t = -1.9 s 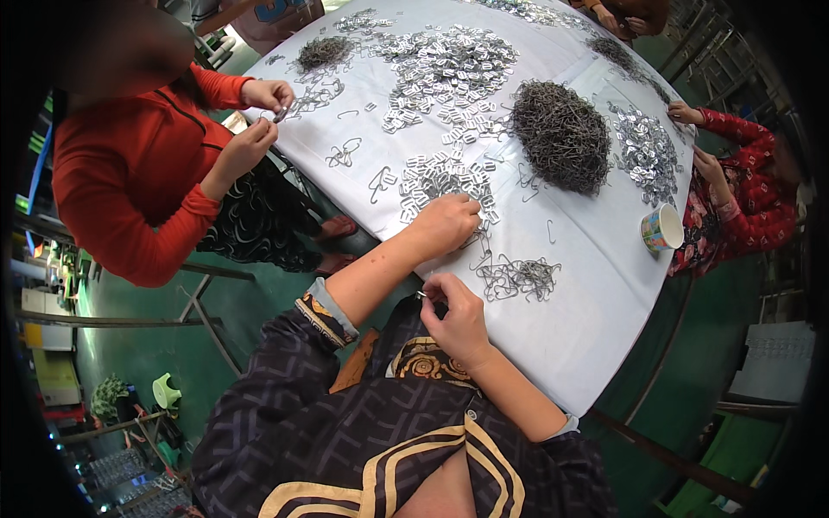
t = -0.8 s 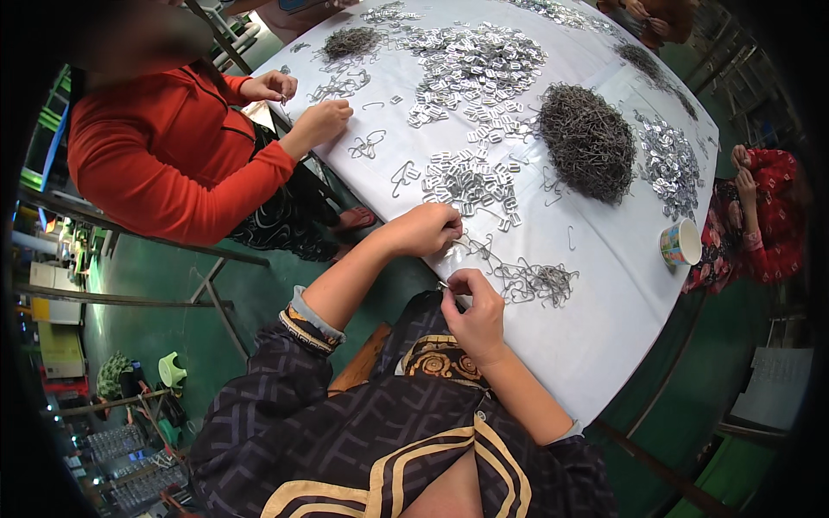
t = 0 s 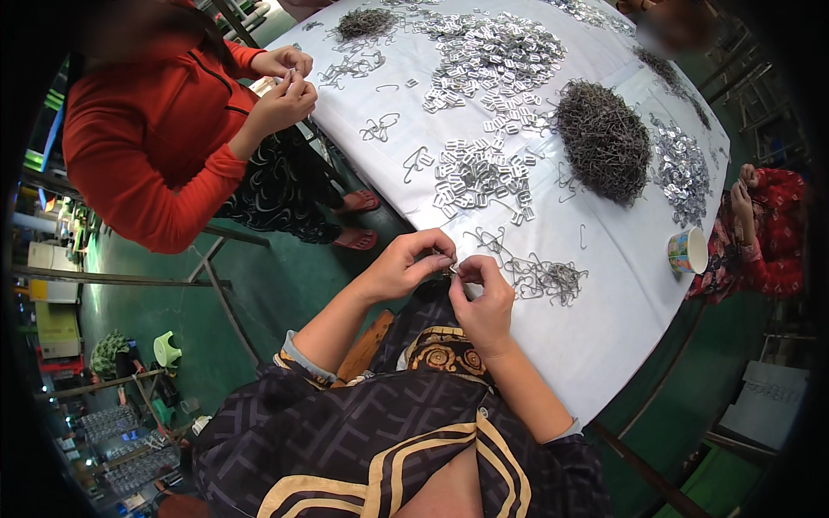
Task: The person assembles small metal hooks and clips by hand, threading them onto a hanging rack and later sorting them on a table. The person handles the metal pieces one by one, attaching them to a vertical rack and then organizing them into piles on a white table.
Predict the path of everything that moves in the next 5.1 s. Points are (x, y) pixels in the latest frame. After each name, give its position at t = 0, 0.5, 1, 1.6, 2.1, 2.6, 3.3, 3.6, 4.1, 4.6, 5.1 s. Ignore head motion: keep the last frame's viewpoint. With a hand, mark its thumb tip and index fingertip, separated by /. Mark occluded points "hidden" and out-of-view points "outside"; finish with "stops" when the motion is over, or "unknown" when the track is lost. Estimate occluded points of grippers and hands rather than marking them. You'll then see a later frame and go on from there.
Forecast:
bunch of metal hooks and clips: (449, 272) (442, 267) (438, 262) (438, 259) (470, 258) (453, 278) (456, 289) (455, 285) (459, 280) (459, 272) (449, 266)
left hand: (446, 262)/(449, 260) (437, 255)/(441, 254) (433, 248)/(436, 247) (433, 246)/(434, 242) (457, 262)/(457, 255) (470, 243)/(478, 234) (493, 236)/(490, 233) (486, 220)/(485, 217) (466, 211)/(467, 206) (455, 265)/(455, 257) (444, 260)/(447, 253)
right hand: (458, 276)/(466, 266) (508, 212)/(511, 209) (594, 280)/(597, 281) (532, 212)/(533, 206) (475, 261)/(476, 257) (463, 286)/(468, 282) (460, 299)/(465, 291) (460, 293)/(463, 286) (466, 286)/(470, 280) (468, 277)/(472, 272) (510, 233)/(518, 222)

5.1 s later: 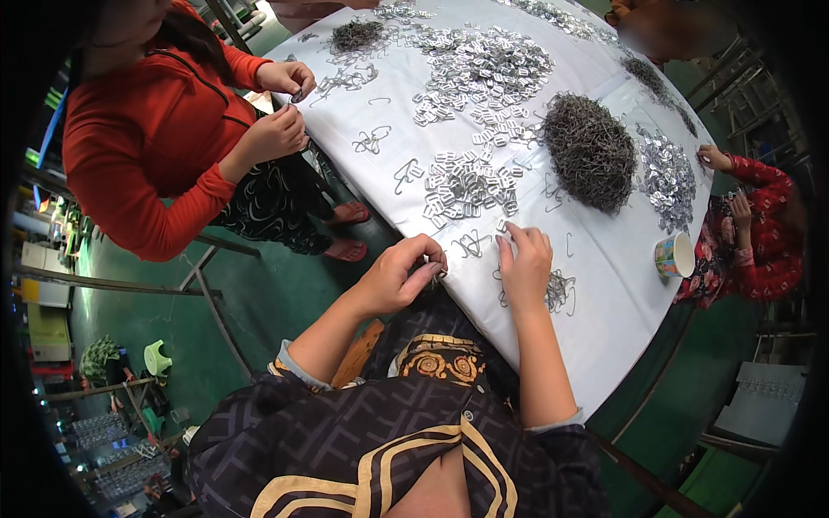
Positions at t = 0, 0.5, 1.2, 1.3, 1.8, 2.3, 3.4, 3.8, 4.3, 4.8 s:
bunch of metal hooks and clips: (439, 275) (436, 276) (454, 283) (451, 285) (453, 292) (464, 286) (426, 257) (451, 262) (436, 283) (440, 297)
flat silver clip: (503, 225) (502, 230) (458, 279) hidden hidden hidden hidden hidden hidden hidden
left hand: (434, 268)/(437, 262) (436, 266)/(436, 261) (441, 283)/(447, 274) (443, 263)/(448, 254) (475, 243)/(473, 240) (460, 265)/(459, 259) (420, 249)/(425, 244) (437, 270)/(441, 261) (450, 249)/(453, 243) (467, 232)/(466, 230)
right hand: (499, 242)/(506, 232) (502, 235)/(507, 226) (467, 284)/(467, 274) (466, 289)/(466, 280) (466, 300)/(466, 291) (471, 289)/(487, 272) (488, 230)/(484, 232) (458, 262)/(451, 256) (454, 291)/(453, 282) (447, 304)/(447, 295)

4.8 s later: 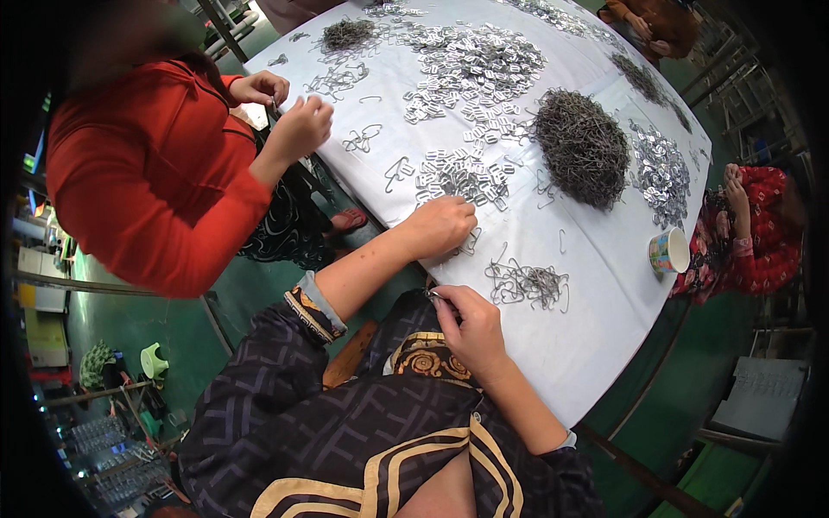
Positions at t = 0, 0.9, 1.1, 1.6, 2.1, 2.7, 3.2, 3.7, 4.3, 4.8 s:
bunch of metal hooks and clips: (431, 295) (445, 284) (444, 279) (429, 269) (431, 261) (453, 253) (449, 274) (446, 286) stops
flat silver clip: hidden hidden hidden hidden (482, 223) (458, 249) hidden hidden hidden hidden
left hand: (459, 230)/(458, 228) (461, 240)/(458, 236) (442, 271)/(438, 263) (425, 259)/(430, 253) (429, 254)/(432, 248) (441, 261)/(441, 253) (473, 203)/(477, 198) (494, 190)/(498, 183) (499, 184)/(503, 179) (507, 161)/(506, 159)
right hand: (439, 303)/(439, 294) (449, 292)/(452, 283) (450, 285)/(453, 276) (485, 243)/(488, 238) (489, 219)/(485, 219) (466, 255)/(468, 244) (462, 277)/(465, 267) (457, 290)/(460, 281) (449, 296)/(451, 289) (458, 288)/(461, 281)

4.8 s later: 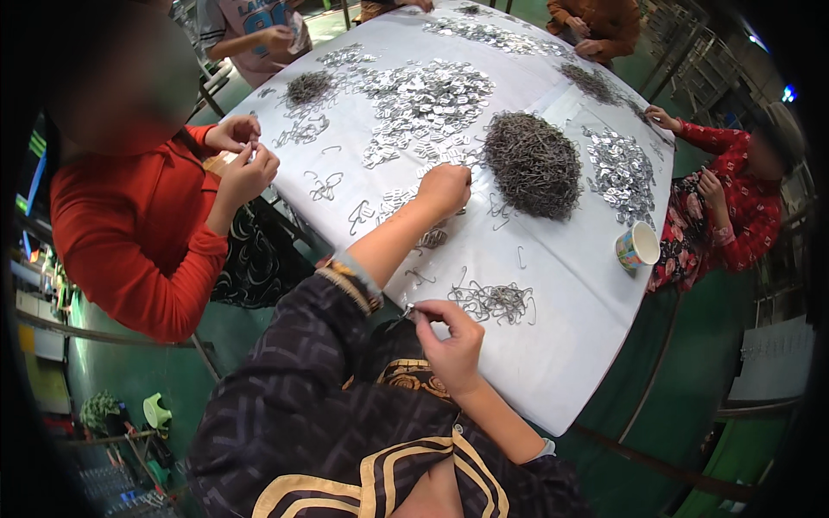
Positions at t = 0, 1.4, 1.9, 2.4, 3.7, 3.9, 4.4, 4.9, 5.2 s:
bunch of metal hooks and clips: (405, 313) (381, 279) (419, 280) (408, 310) hidden hidden hidden (409, 319) (397, 304)
metal wire hook: (521, 258) (521, 258) (521, 258) (521, 258) (521, 258) (521, 258) (527, 252) (444, 250) (392, 292)
flat silver clip: hidden (453, 239) (426, 271) hidden hidden hidden hidden hidden hidden
left hand: (467, 191)/(467, 190) (377, 270)/(382, 266) (409, 288)/(412, 280) (412, 267)/(417, 263) (470, 247)/(472, 242) (491, 319)/(492, 315) (513, 268)/(512, 265) (444, 253)/(446, 246) (391, 302)/(392, 297)
right hand: (423, 313)/(424, 306) (451, 245)/(458, 233) (431, 274)/(430, 262) (429, 314)/(429, 305) (401, 345)/(400, 334) (402, 346)/(401, 335) (405, 347)/(404, 332) (417, 322)/(423, 306) (413, 303)/(420, 283)

